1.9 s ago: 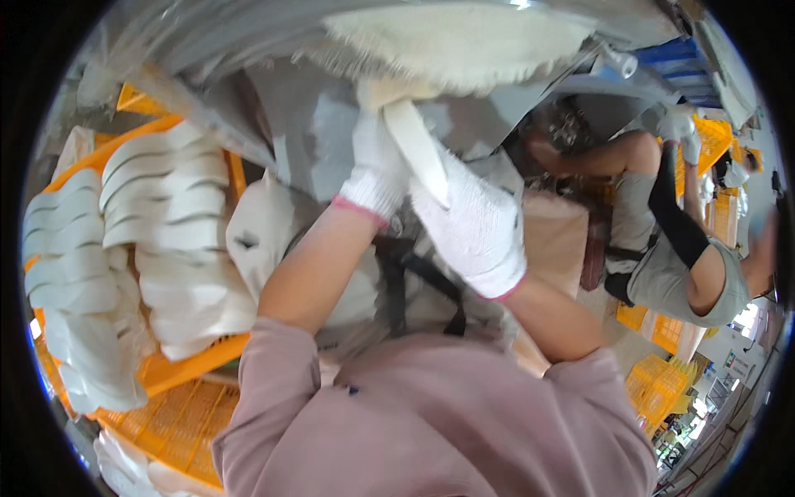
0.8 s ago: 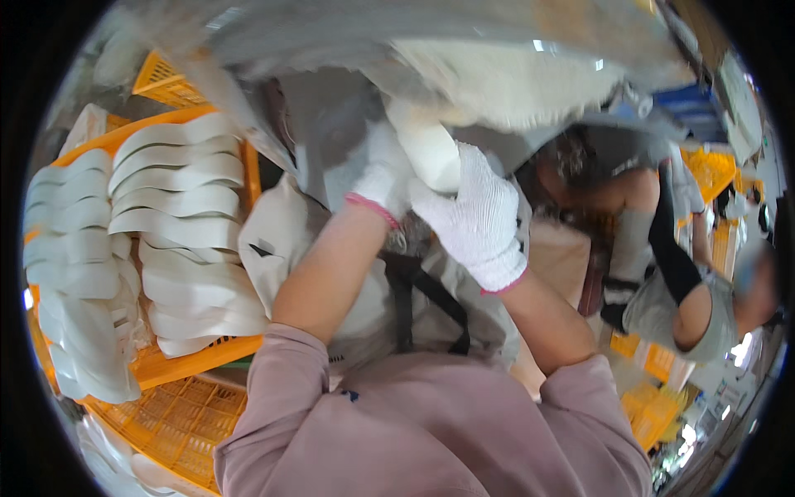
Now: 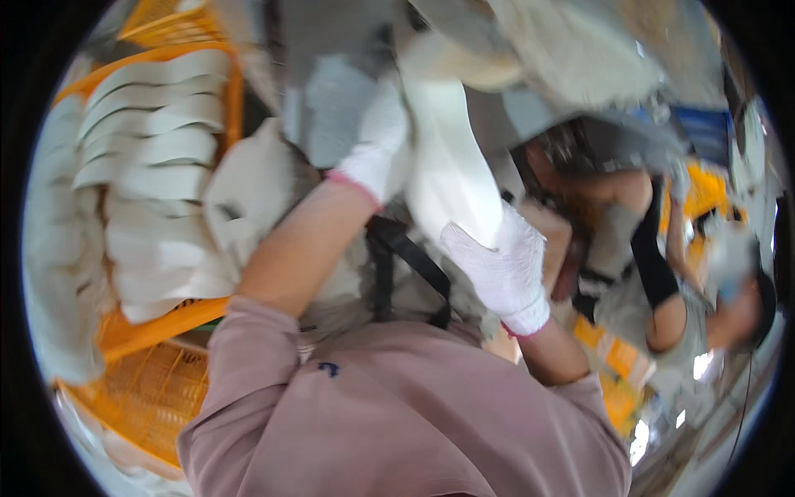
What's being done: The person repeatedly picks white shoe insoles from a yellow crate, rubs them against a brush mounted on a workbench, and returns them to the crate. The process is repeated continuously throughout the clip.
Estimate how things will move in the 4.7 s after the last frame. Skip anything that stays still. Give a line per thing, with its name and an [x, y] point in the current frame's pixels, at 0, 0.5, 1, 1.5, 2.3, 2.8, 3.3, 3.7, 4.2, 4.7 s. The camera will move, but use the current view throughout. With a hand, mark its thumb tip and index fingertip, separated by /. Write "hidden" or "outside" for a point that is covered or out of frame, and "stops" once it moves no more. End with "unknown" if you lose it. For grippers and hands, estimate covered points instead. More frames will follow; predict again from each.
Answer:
white shoe insole: [447, 162] [470, 153] [449, 144] [532, 190] hidden hidden hidden hidden hidden hidden
white shoe insole: [161, 242] [161, 242] [161, 242] [161, 242] [172, 253] [529, 245] [510, 126] [469, 175] [417, 147] [440, 152]
left hand: [393, 78]/[417, 76] [421, 63]/[440, 61] [388, 71]/[419, 75] [364, 217]/[353, 194] [178, 289]/[162, 272] [364, 249]/[322, 201] [482, 90]/[475, 81] [474, 133]/[475, 121] [441, 110]/[427, 95] [417, 89]/[458, 106]
right hand: [462, 222]/[465, 209] [478, 176]/[481, 144] [466, 153]/[460, 121] [497, 301]/[507, 282] [261, 317]/[220, 272] [552, 293]/[553, 273] [551, 181]/[557, 147] [505, 138]/[529, 107] [508, 81]/[510, 87] [449, 211]/[440, 174]

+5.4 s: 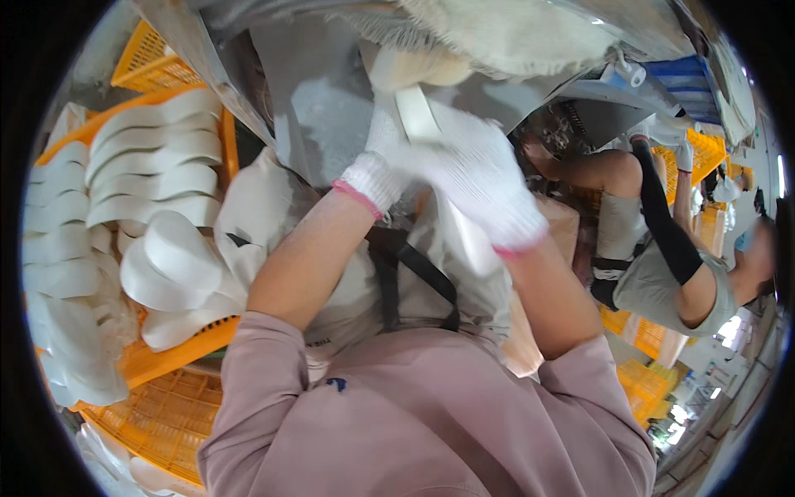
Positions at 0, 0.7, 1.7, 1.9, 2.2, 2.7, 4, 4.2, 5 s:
white shoe insole: [425, 130] [412, 108] [424, 112] [450, 181] [470, 158] hidden hidden hidden hidden
white shoe insole: [184, 255] [184, 255] [184, 255] [184, 255] [184, 255] [166, 254] [541, 161] [460, 81] [429, 144]
left hand: [403, 87]/[435, 92] [388, 64]/[412, 55] [404, 82]/[398, 82] [368, 85]/[413, 82] [411, 98]/[418, 106] [169, 252]/[137, 254] [484, 102]/[478, 88] [385, 52]/[408, 53] [440, 112]/[418, 114]
right hand: [403, 168]/[409, 117] [403, 158]/[429, 113] [425, 171]/[440, 158] [460, 229]/[460, 204] [493, 220]/[489, 195] [423, 249]/[415, 218] [553, 208]/[559, 178] [508, 95]/[504, 94] [493, 61]/[499, 62]

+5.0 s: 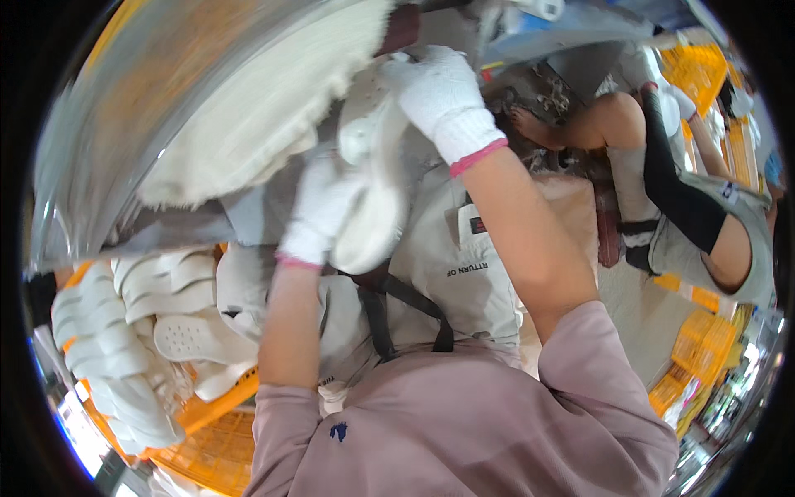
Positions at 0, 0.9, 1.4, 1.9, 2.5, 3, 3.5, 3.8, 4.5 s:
white shoe insole: [375, 180] [342, 164] [356, 194] [337, 166] [352, 169] [376, 180] hidden hidden hidden
white shoe insole: [171, 302] [171, 302] [171, 302] [171, 302] [171, 302] [171, 302] [181, 295] [204, 323] [305, 280]
left hand: [372, 146]/[360, 151] [325, 129]/[338, 121] [288, 116]/[329, 104] [292, 118]/[323, 107] [291, 125]/[316, 115] [310, 138]/[334, 128] [167, 285]/[173, 295] [236, 309]/[228, 308] [166, 302]/[149, 297]
right hand: [386, 78]/[406, 68] [339, 199]/[338, 163] [320, 232]/[300, 196] [326, 218]/[338, 177] [350, 211]/[357, 190] [413, 237]/[402, 198] [519, 259]/[520, 230] [245, 365]/[193, 327] [372, 268]/[363, 220]

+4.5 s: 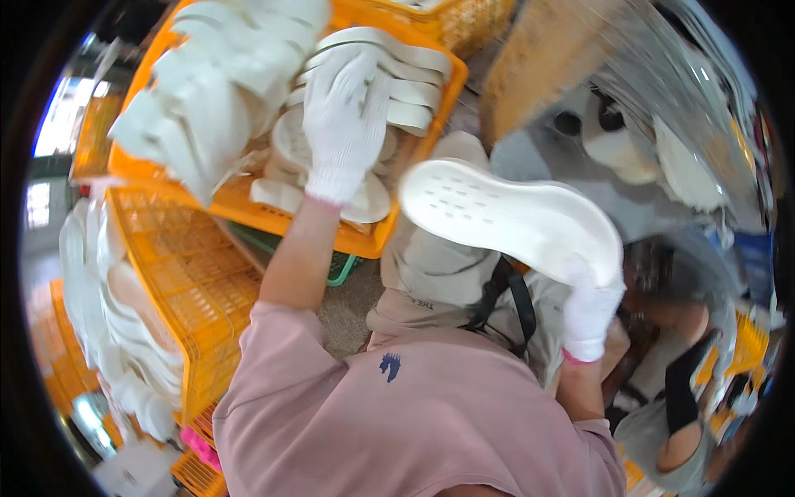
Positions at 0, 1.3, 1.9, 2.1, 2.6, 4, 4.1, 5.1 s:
white shoe insole: [512, 221] [612, 183] [581, 219] [579, 201] [571, 229] [574, 240] [578, 245] hidden
white shoe insole: [397, 114] [379, 103] [379, 103] [379, 103] [379, 103] [379, 103] [379, 103] [388, 100]
left hand: [385, 97]/[380, 74] [613, 177]/[600, 161] [586, 149]/[613, 182] [567, 139]/[587, 160] [582, 146]/[593, 158] [563, 157]/[580, 169] [565, 155]/[582, 167] [381, 74]/[386, 66]
right hand: [577, 262]/[592, 233] [644, 193]/[654, 192] [581, 254]/[592, 225] [577, 221]/[595, 200] [561, 225]/[579, 191] [569, 267]/[575, 253] [577, 275]/[579, 260] [569, 314]/[582, 297]

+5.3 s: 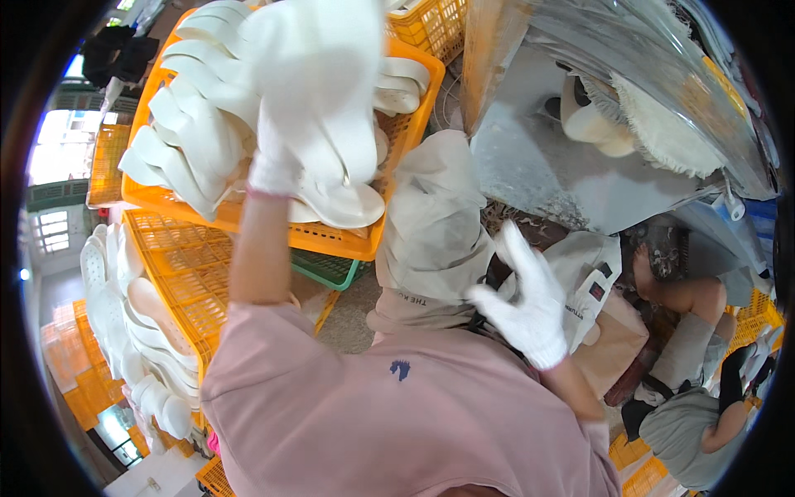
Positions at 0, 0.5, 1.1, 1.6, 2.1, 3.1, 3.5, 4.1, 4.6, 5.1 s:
white shoe insole: [325, 81] [535, 261] [655, 247] [622, 212] [602, 223] [585, 157] [569, 181] [581, 162] [574, 179] [593, 235]
white shoe insole: [298, 56] [366, 170] [368, 163] stops
left hand: [315, 88]/[341, 77] [353, 138]/[335, 128] [634, 171]/[635, 173] [605, 177]/[605, 175] [612, 184]/[603, 177] [579, 146]/[586, 139] [552, 114]/[584, 136] [564, 132]/[584, 140] [576, 139]/[597, 149] [551, 152]/[546, 157]
right hand: [483, 305]/[515, 240] [549, 343]/[554, 284] [651, 276]/[663, 257] [627, 207]/[645, 190] [626, 167]/[636, 163] [565, 168]/[574, 160] [540, 200]/[551, 178] [559, 171]/[593, 159] [568, 226]/[579, 217] [597, 299]/[606, 274]

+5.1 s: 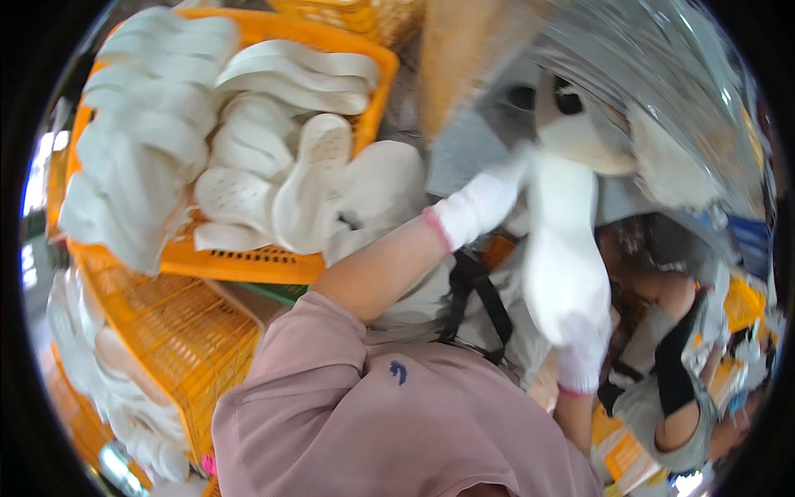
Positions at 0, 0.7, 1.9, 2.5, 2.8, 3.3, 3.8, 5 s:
white shoe insole: [296, 89] [371, 206] [615, 210] [620, 183] [541, 214] [537, 207] [553, 161] [546, 162]
white shoe insole: [308, 62] [315, 213] [326, 143] stops
left hand: [519, 159]/[512, 162] [332, 217]/[345, 203] [599, 156]/[597, 162] [610, 158]/[599, 163] [567, 189]/[554, 183] [530, 131]/[572, 164] [552, 158]/[549, 149] [522, 139]/[545, 145]
right hand: [568, 306]/[576, 279] [423, 341]/[438, 254] [635, 259]/[644, 235] [619, 225]/[658, 210] [602, 170]/[620, 163] [539, 250]/[551, 214] [541, 189]/[553, 179] [524, 200]/[553, 192]

